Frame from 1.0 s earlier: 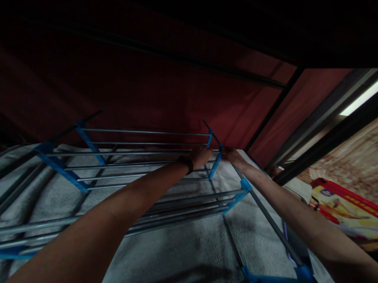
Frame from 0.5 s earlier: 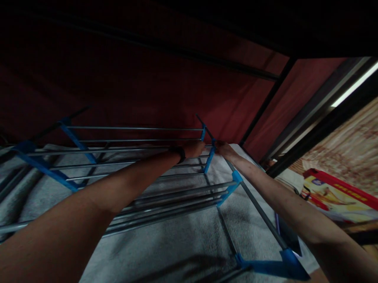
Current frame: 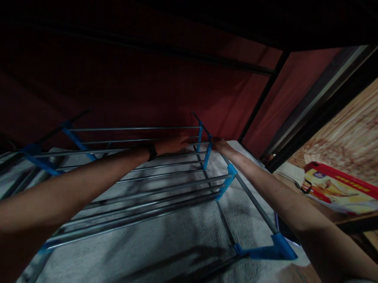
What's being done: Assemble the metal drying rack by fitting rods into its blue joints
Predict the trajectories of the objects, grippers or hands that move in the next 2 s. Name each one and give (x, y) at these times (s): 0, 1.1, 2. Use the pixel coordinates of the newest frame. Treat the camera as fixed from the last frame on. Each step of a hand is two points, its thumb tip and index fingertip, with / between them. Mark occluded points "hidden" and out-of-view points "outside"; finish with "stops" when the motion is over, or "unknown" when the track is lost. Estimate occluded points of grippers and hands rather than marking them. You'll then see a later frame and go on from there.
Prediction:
left hand: (189, 144)/(190, 143) (135, 145)/(143, 138) unknown

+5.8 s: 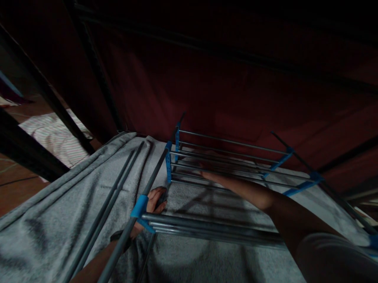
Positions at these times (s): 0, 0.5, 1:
metal drying rack with blue joints: (221, 200) (221, 201) (212, 202)

